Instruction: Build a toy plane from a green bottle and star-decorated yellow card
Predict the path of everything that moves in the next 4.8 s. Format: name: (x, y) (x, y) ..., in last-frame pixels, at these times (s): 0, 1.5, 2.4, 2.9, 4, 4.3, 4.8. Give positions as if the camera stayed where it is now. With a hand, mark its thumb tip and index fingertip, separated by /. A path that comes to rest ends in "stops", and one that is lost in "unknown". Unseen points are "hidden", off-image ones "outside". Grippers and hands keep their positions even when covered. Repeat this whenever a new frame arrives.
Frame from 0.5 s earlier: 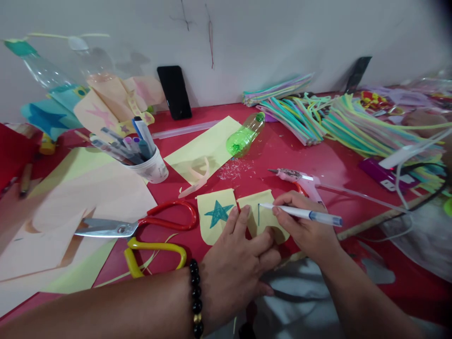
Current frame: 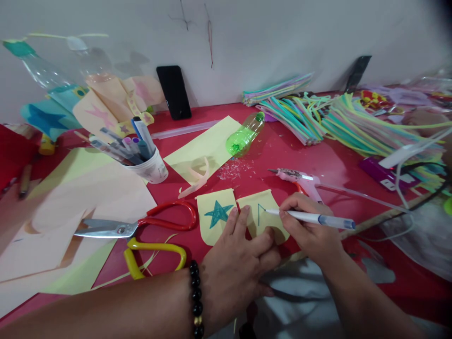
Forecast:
white and blue marker pen: (311, 218) (301, 227) (318, 218) (320, 218) (318, 226) (316, 230) (313, 237)
left hand: (277, 295)/(280, 252) (278, 293)/(284, 249) (276, 294)/(278, 251) (276, 293)/(278, 251) (275, 293)/(279, 248) (277, 291)/(281, 251) (276, 291)/(285, 244)
right hand: (283, 211)/(284, 218) (273, 222)/(273, 224) (289, 207)/(292, 214) (292, 206)/(294, 214) (288, 215)/(291, 222) (285, 219)/(288, 227) (282, 230)/(286, 237)

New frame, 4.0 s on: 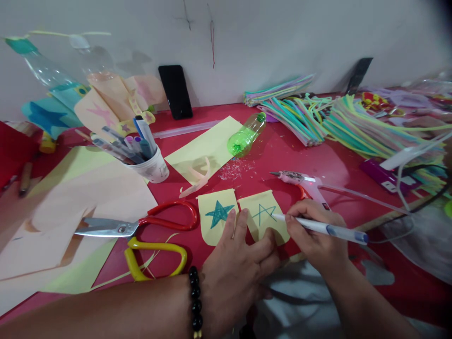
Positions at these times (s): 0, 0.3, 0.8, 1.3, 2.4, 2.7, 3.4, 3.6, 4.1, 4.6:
white and blue marker pen: (319, 227) (318, 231) (315, 238) (313, 236) (311, 233) (301, 231) (312, 233) (319, 234) (332, 235) (334, 235)
left hand: (275, 294)/(280, 249) (277, 292)/(282, 252) (277, 292)/(286, 245) (277, 296)/(284, 247) (275, 295)/(282, 244) (274, 295)/(280, 244) (274, 293)/(276, 246) (274, 288)/(275, 246) (271, 281)/(276, 245) (268, 278)/(276, 245)
right hand: (290, 216)/(293, 223) (286, 220)/(290, 228) (283, 231)/(287, 238) (282, 229)/(285, 234) (280, 228)/(281, 230) (274, 226)/(272, 226) (282, 225)/(283, 231) (287, 225)/(289, 232) (298, 226)/(300, 234) (301, 225)/(302, 231)

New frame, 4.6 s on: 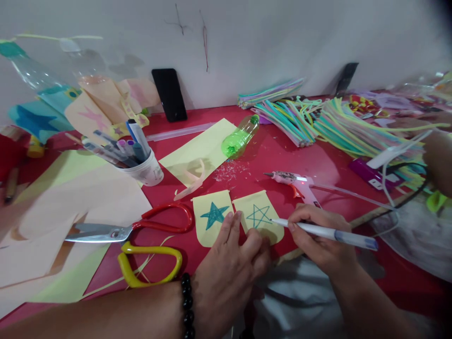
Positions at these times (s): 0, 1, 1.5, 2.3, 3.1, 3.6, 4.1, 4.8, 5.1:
white and blue marker pen: (323, 232) (300, 218) (302, 222) (300, 224) (302, 227) (303, 235) (304, 235) (307, 232) (299, 222)
left hand: (263, 277)/(270, 244) (267, 294)/(268, 248) (268, 295)/(271, 246) (269, 292)/(269, 247) (269, 290)/(272, 244) (262, 276)/(273, 243) (267, 289)/(270, 242) (264, 279)/(269, 242) (266, 291)/(267, 244)
right hand: (293, 223)/(293, 230) (274, 211)/(274, 212) (275, 216)/(275, 220) (274, 217)/(273, 220) (276, 224)/(276, 228) (276, 230)/(275, 234) (276, 230)/(277, 234) (276, 225)/(276, 228) (274, 214)/(273, 217)

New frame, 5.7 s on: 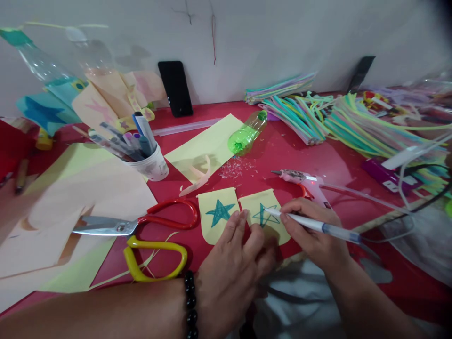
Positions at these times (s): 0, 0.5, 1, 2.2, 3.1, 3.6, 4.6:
white and blue marker pen: (313, 224) (318, 230) (318, 234) (323, 228) (320, 228) (315, 226) (322, 228)
left hand: (272, 285)/(274, 243) (269, 280)/(274, 242) (273, 284)/(276, 242) (273, 286)/(275, 242) (265, 273)/(275, 243) stops
right hand: (286, 217)/(285, 222) (286, 221)/(287, 227) (286, 227)/(286, 233) (289, 216)/(289, 222) stops

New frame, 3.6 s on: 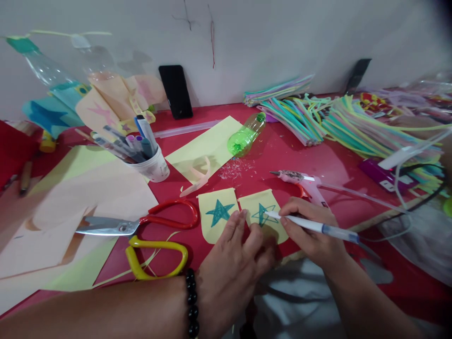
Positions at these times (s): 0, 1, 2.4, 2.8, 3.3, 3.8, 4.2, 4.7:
white and blue marker pen: (312, 225) (318, 227) (313, 228) (314, 227) (316, 228) (314, 235) (314, 237) (313, 241)
right hand: (286, 216)/(286, 222) (287, 217)/(287, 223) (286, 220)/(284, 226) (285, 218)/(285, 223) (286, 220)/(285, 226) (283, 227)/(284, 232) (283, 231)/(284, 236) (283, 236)/(284, 241)

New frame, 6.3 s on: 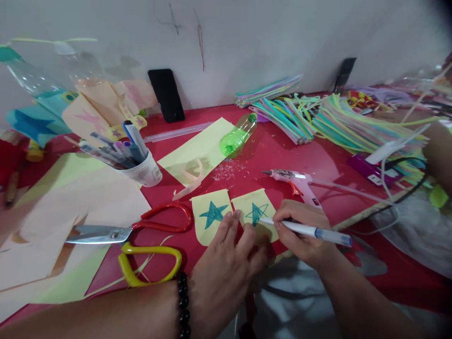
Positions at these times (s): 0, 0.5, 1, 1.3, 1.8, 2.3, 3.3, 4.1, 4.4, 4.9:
right hand: (277, 224)/(277, 230) (275, 228)/(276, 234) (279, 213)/(278, 219) (279, 212)/(279, 218) (279, 213)/(279, 219) (278, 214)/(278, 219) (280, 216)/(279, 223) (282, 214)/(282, 221) (279, 214)/(279, 219) (282, 217)/(282, 222)

